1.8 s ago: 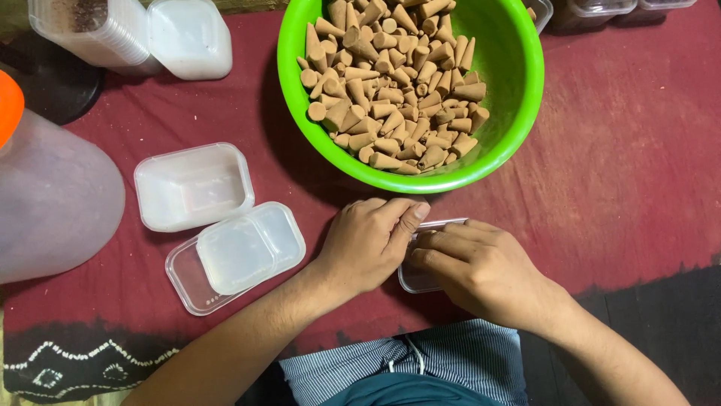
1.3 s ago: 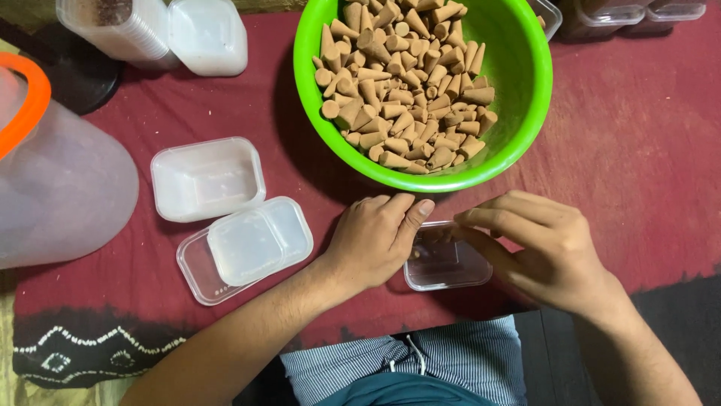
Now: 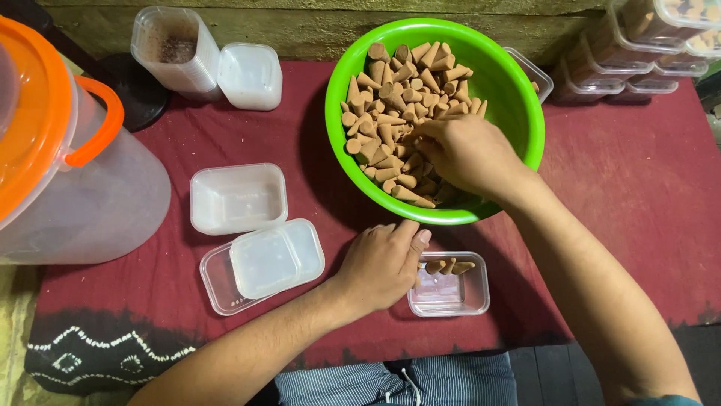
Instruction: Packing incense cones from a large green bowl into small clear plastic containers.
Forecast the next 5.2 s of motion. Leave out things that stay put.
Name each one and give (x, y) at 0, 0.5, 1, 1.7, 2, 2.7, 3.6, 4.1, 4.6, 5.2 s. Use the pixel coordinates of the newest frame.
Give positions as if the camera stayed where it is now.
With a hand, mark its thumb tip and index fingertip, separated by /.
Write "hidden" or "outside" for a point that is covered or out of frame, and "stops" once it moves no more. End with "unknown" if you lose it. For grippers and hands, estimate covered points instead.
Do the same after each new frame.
brown incense cone: hidden (474, 194) (436, 277) (431, 281) stops
brown incense cone: hidden hidden hidden hidden (407, 118) (476, 146) (452, 284) stops
left hand: (427, 237)/(422, 239) (424, 236)/(416, 249) (428, 236)/(417, 249) (411, 237)/(408, 240) (409, 224)/(407, 233) (415, 224)/(407, 229) (435, 229)/(428, 229) (416, 170)/(405, 158) (404, 169)/(406, 159) (414, 147)/(417, 147)
right hand: (424, 146)/(420, 139) (461, 202)/(464, 196) (447, 282)/(440, 286) (448, 184)/(441, 187) (412, 130)/(407, 121) (475, 159)/(477, 153) (537, 208)/(535, 215) (542, 131)/(565, 91) (546, 135)/(560, 94) (550, 136)/(568, 94)

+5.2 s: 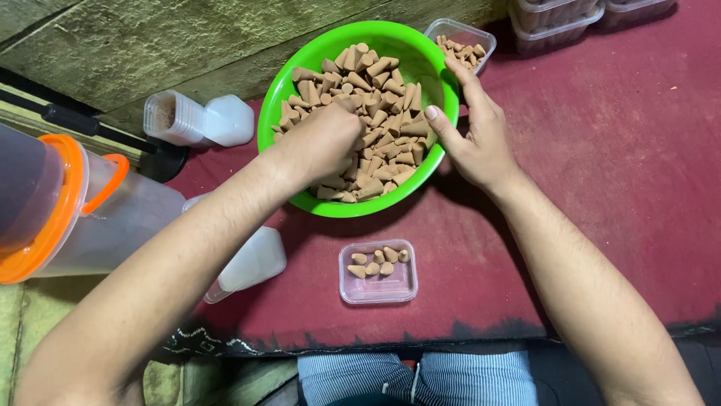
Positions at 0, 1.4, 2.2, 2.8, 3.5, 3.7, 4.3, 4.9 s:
brown incense cone: hidden hidden hidden hidden hidden hidden (360, 207) (395, 284)
left hand: (340, 145)/(347, 144) (401, 279)/(394, 273) (357, 284)/(353, 275) (343, 284)/(367, 270) (354, 170)/(346, 167) (344, 165)/(345, 168) (357, 217)/(365, 203) (376, 278)/(391, 283)
right hand: (430, 108)/(446, 58) (431, 110)/(441, 66) (429, 109)/(436, 70) stops

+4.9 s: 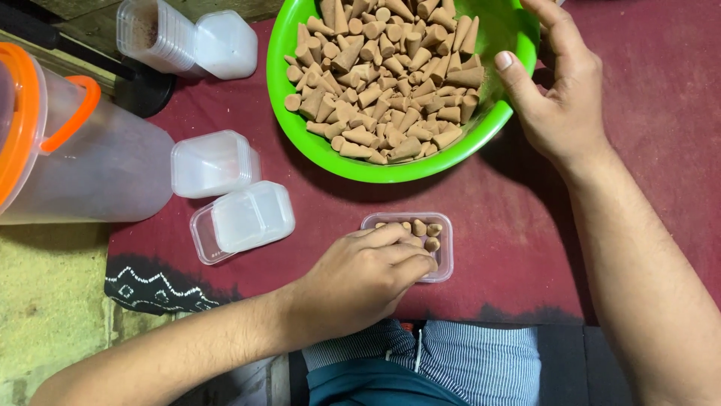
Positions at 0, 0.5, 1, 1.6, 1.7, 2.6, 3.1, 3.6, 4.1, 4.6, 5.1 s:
brown incense cone: hidden hidden hidden (380, 102) (388, 137) (411, 263) stops
brown incense cone: hidden hidden hidden hidden hidden hidden hidden (345, 125) (367, 155) (392, 261) (394, 258)
left hand: (409, 259)/(426, 265) (410, 257)/(429, 252) (371, 110)/(371, 97) (388, 115)/(380, 105) (395, 149)/(387, 140) (403, 258)/(409, 258) (377, 206)/(405, 190) (339, 127)/(358, 117) (370, 170)/(368, 157) (393, 270)/(384, 268) (381, 262)/(391, 254)

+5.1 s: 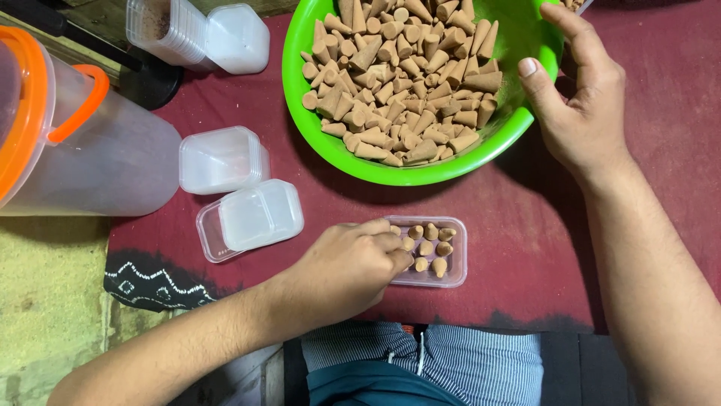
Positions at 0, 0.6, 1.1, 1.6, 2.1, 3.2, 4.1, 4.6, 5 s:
brown incense cone: hidden hidden hidden (391, 104) (403, 237) (430, 241) (443, 237) stops
left hand: (392, 264)/(401, 257) (397, 157)/(384, 150) (372, 109)/(388, 107) (403, 111)/(404, 106) (377, 251)/(398, 238) (415, 249)/(430, 236) (428, 244)/(429, 241) (420, 120)/(427, 100) (433, 66)/(452, 65)

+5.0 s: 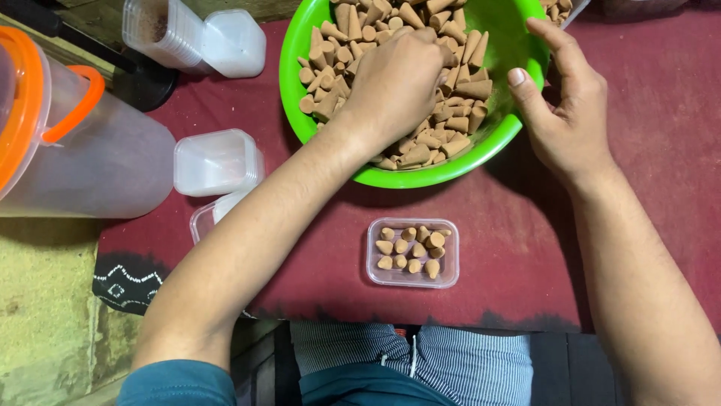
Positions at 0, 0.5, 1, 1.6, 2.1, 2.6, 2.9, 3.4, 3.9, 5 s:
brown incense cone: hidden hidden hidden hidden hidden hidden hidden hidden (438, 45) (384, 234)
left hand: (425, 72)/(443, 72) (457, 55)/(468, 49) (465, 50)/(474, 45) (400, 246)/(403, 237) (402, 231)/(404, 234) (391, 225)/(397, 227) (379, 225)/(386, 220) (366, 194)/(365, 188) (340, 193)/(347, 193) (365, 206)/(364, 205)
right hand: (514, 71)/(531, 23) (515, 72)/(530, 24) (514, 72)/(529, 25) (499, 217)/(479, 223) (443, 258)/(456, 253) (438, 255)/(430, 243) (447, 237)/(429, 237) (498, 111)/(486, 101) (436, 48)/(439, 40) (394, 245)/(390, 243)

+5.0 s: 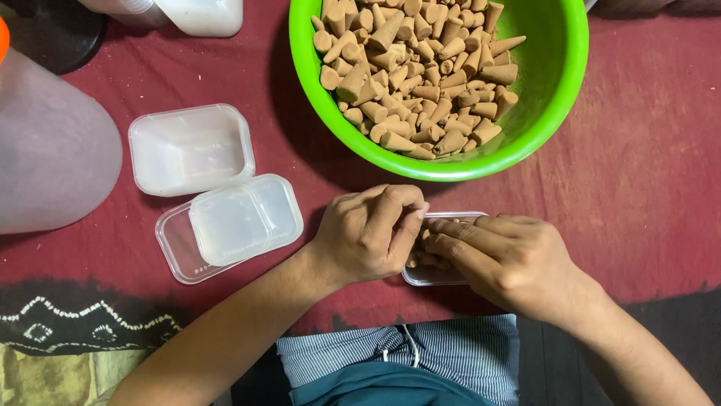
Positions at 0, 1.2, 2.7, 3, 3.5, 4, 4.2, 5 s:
left hand: (414, 204)/(417, 204) (427, 211)/(407, 214) (431, 208)/(414, 206) (431, 209)/(414, 206) (424, 244)/(412, 214) (419, 238)/(422, 212) stops
right hand: (444, 246)/(437, 243) (506, 99)/(511, 63) (438, 255)/(430, 246) (432, 255)/(426, 256) (438, 260)/(430, 249) (505, 97)/(506, 87) (487, 62)/(465, 49) (503, 213)/(521, 195)

